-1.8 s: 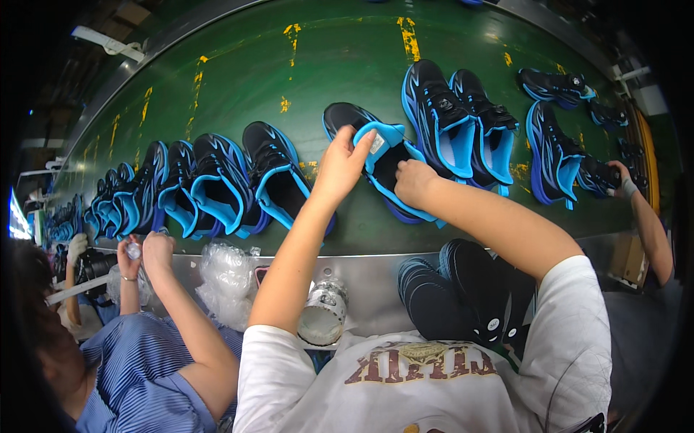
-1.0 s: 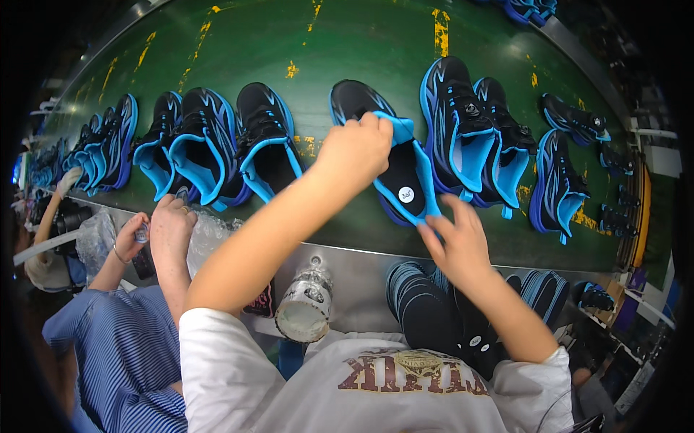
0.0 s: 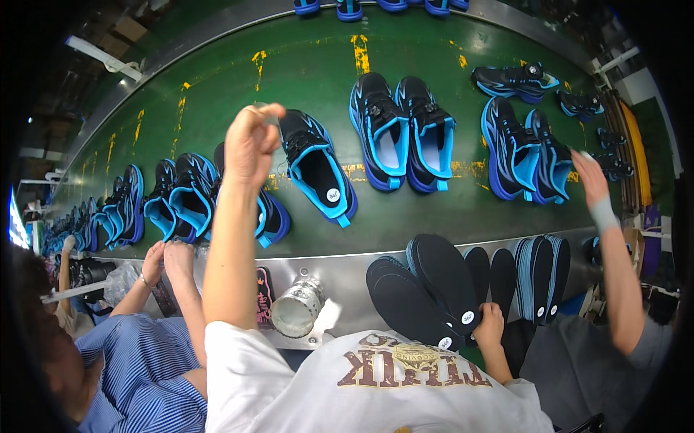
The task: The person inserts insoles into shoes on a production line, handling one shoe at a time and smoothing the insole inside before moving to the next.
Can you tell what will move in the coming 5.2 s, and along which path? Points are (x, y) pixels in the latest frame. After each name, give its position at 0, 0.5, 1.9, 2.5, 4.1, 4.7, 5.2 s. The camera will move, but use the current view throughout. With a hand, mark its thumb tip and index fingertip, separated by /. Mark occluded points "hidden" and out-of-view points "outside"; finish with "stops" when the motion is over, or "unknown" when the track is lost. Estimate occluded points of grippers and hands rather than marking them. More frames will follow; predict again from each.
black and blue sneaker: (378, 130) (379, 133) (377, 163) stops
black insole with blue underside: (478, 281) (483, 280) (392, 172) (391, 173) (398, 181) stops
left hand: (265, 110)/(264, 120) (382, 123)/(376, 104) (381, 140)/(370, 144) (380, 132)/(374, 141) (384, 142)/(374, 145) (394, 159)/(381, 148) (375, 139)/(360, 134)
right hand: (476, 321)/(481, 310) (481, 318)/(492, 294) (419, 194)/(420, 192) (407, 203)/(413, 196) (399, 196)/(396, 190) (359, 169)/(354, 158) (401, 231)/(426, 224)

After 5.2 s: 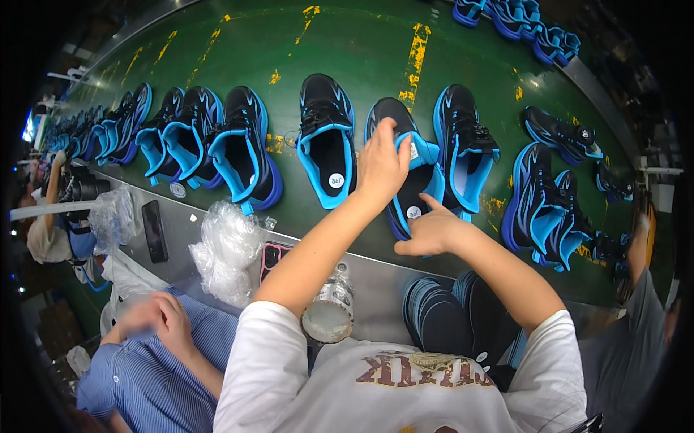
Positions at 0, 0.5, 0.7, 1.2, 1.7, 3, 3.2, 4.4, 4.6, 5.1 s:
black and blue sneaker: (406, 165) (402, 164) (397, 171) (395, 171) (400, 163) (385, 177) (385, 178) (408, 185) stops
black and blue sneaker: (464, 148) (464, 148) (464, 148) (464, 148) (464, 148) (464, 148) (464, 148) (466, 155) (453, 147) (484, 205)
black insole with blue underside: (413, 193) (411, 188) (408, 198) (408, 198) hidden (404, 223) (405, 225) (423, 213) stops
left hand: (409, 140)/(395, 129) (404, 167)/(402, 151) (395, 177)/(394, 167) (396, 166)/(392, 160) (457, 210)/(452, 205) (393, 202)/(389, 197) (393, 203)/(390, 198) (472, 162)/(473, 119) (458, 131)/(463, 100) (481, 199)/(480, 167)
right hand: (400, 247)/(426, 246) (399, 239)/(407, 211) (418, 259)/(424, 245) (412, 250)/(418, 243) (421, 265)/(427, 249) (419, 264)/(417, 246) (419, 263)/(418, 246) (538, 299)/(544, 288) (511, 346)/(526, 336) (531, 355)/(535, 354)

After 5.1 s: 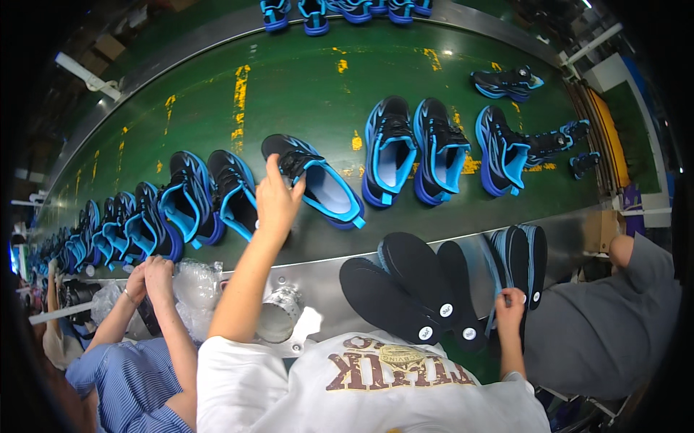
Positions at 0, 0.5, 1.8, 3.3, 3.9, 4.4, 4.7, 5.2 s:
black and blue sneaker: (389, 150) (389, 150) (389, 150) (389, 150) (397, 144) (413, 155) (415, 157) (410, 162)
black insole with blue underside: (497, 276) (364, 208) (326, 185) (316, 195) stops
black insole with blue underside: hidden hidden hidden hidden (482, 268) (495, 270) (532, 230) (427, 167)
left hand: (301, 177)/(280, 154) (297, 141)/(297, 163) (295, 157)/(294, 168) (238, 142)/(244, 149) (411, 197)/(400, 189) (429, 158)/(410, 131) (414, 126)/(409, 142) (424, 140)/(408, 147)
right hand: (500, 297)/(504, 294) (350, 203)/(357, 202) (341, 203)/(343, 199) (439, 216)/(439, 199) (480, 307)/(488, 294) (495, 307)/(506, 278) (542, 263)/(544, 252) (430, 179)/(430, 177)

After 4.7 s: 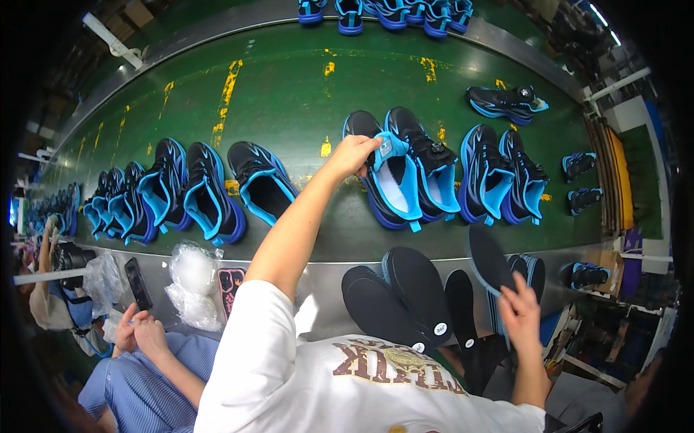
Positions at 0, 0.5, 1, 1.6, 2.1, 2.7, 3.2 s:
black and blue sneaker: (383, 170) (377, 175) (381, 176) (380, 175) (380, 176) (379, 174) (411, 171)
black and blue sneaker: (425, 162) (425, 162) (425, 162) (425, 162) (425, 162) (425, 162) (449, 163)
black insole with blue underside: (493, 265) (392, 183) (392, 186) (395, 188) stops
left hand: (381, 139)/(375, 155) (389, 155)/(373, 159) (388, 158)/(372, 160) (386, 163)/(381, 154) (384, 163)/(378, 152) (377, 163)/(375, 158) (377, 182)/(381, 190)
right hand: (501, 302)/(505, 290) (393, 195)/(395, 193) (405, 209)/(407, 207) (395, 206)/(396, 203) (388, 222)/(404, 225) (411, 247)/(411, 232) (421, 220)/(432, 217)

